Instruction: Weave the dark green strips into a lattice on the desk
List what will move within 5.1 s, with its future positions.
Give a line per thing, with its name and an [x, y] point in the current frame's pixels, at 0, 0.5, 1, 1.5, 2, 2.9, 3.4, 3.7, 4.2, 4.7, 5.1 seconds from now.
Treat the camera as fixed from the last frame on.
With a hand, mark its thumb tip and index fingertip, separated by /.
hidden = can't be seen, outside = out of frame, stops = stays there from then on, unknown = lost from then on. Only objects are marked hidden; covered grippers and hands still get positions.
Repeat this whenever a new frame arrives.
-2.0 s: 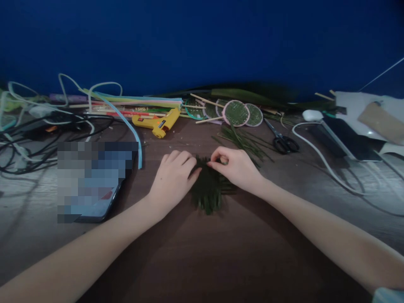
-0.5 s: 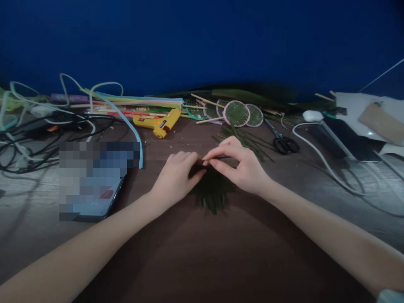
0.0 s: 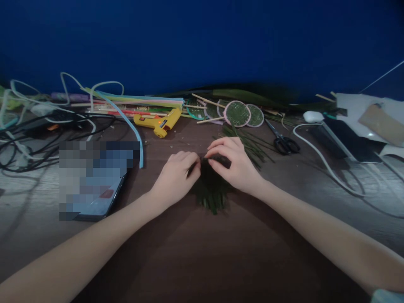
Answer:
left hand: [196, 165]/[198, 170] [195, 165]/[198, 169] [197, 163]/[200, 168] [197, 167]/[200, 167] [197, 167]/[201, 166] [198, 168]/[202, 167] [196, 168]/[200, 168] [198, 167]/[203, 167] [199, 169]/[204, 167] [202, 171]/[205, 168] [201, 171]/[209, 167]
right hand: [212, 160]/[207, 161] [206, 168]/[205, 161] [211, 166]/[207, 165] [212, 165]/[207, 165] [210, 164]/[207, 166] [212, 160]/[211, 161] [215, 164]/[209, 167] [215, 164]/[209, 167] [216, 164]/[211, 168] [216, 160]/[213, 161] [214, 159]/[210, 160]

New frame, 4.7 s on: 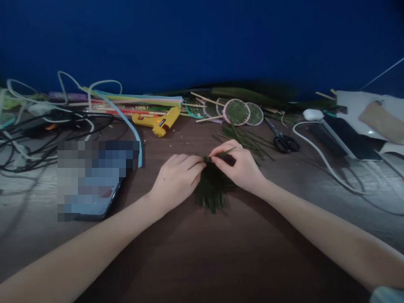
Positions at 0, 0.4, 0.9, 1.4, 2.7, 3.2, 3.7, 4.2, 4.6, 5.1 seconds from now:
left hand: [201, 170]/[204, 167] [199, 170]/[208, 166] [202, 170]/[207, 164] [198, 167]/[205, 164] [198, 169]/[201, 165] [198, 170]/[202, 165] [199, 171]/[202, 165] [198, 169]/[203, 155] [198, 171]/[204, 162] [198, 171]/[204, 162]
right hand: [215, 158]/[212, 160] [213, 158]/[209, 158] [220, 151]/[204, 144] [212, 160]/[211, 160] [213, 161]/[210, 161] [212, 163]/[209, 160] [215, 162]/[211, 161] [217, 161]/[211, 164] [215, 157]/[213, 157] [220, 161]/[214, 157]

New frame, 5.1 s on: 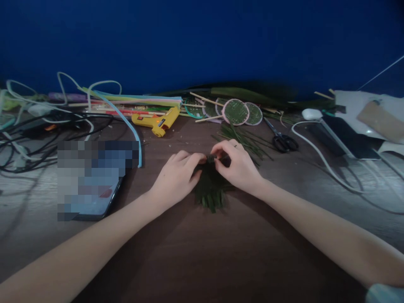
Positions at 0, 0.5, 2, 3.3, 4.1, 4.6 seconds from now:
left hand: [197, 171]/[204, 162] [200, 170]/[205, 166] [202, 173]/[208, 170] [201, 173]/[207, 171] stops

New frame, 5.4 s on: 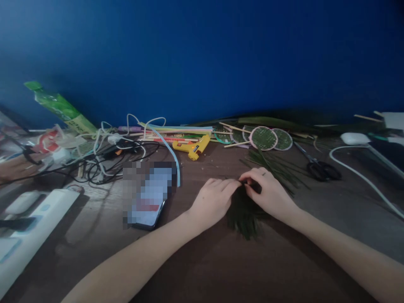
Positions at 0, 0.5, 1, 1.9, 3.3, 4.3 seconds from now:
left hand: [231, 193]/[240, 188] [232, 197]/[238, 186] [231, 196]/[238, 185] [231, 197]/[245, 188] [231, 196]/[241, 183] [231, 195]/[241, 176]

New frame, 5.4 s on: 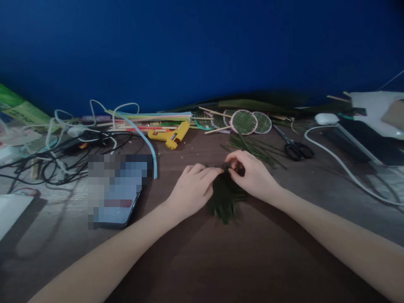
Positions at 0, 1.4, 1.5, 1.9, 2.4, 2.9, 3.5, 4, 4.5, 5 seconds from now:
right hand: [234, 170]/[228, 165] [231, 173]/[220, 174] [231, 172]/[220, 173] [231, 171]/[226, 167] [232, 172]/[229, 170] [231, 169]/[227, 167] [231, 171]/[234, 175] [231, 174]/[234, 178] [231, 166]/[228, 156] [234, 170]/[228, 165]

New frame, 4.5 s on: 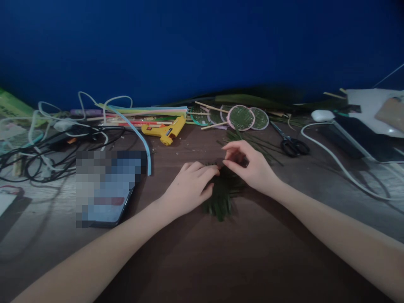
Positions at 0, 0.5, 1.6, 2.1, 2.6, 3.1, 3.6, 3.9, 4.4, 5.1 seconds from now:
dark green woven strip lattice: [219, 189] [219, 188] [219, 188] [216, 184] [216, 183] [214, 183] [214, 183] [214, 183] [212, 182] [209, 180]
left hand: [210, 183]/[218, 176] [211, 182]/[219, 173] [211, 182]/[220, 171] [208, 179]/[206, 167] [204, 179]/[199, 169] [204, 177]/[196, 168] [204, 178]/[197, 169] [205, 177]/[198, 168] [196, 170]/[198, 168] [205, 180]/[200, 165]
right hand: [227, 163]/[224, 152] [230, 166]/[223, 162] [223, 166]/[222, 165] [224, 164]/[221, 162] [224, 164]/[222, 163] [217, 173]/[218, 167] [218, 172]/[217, 167] [217, 173]/[218, 168] [218, 171]/[218, 169] [224, 172]/[219, 176]

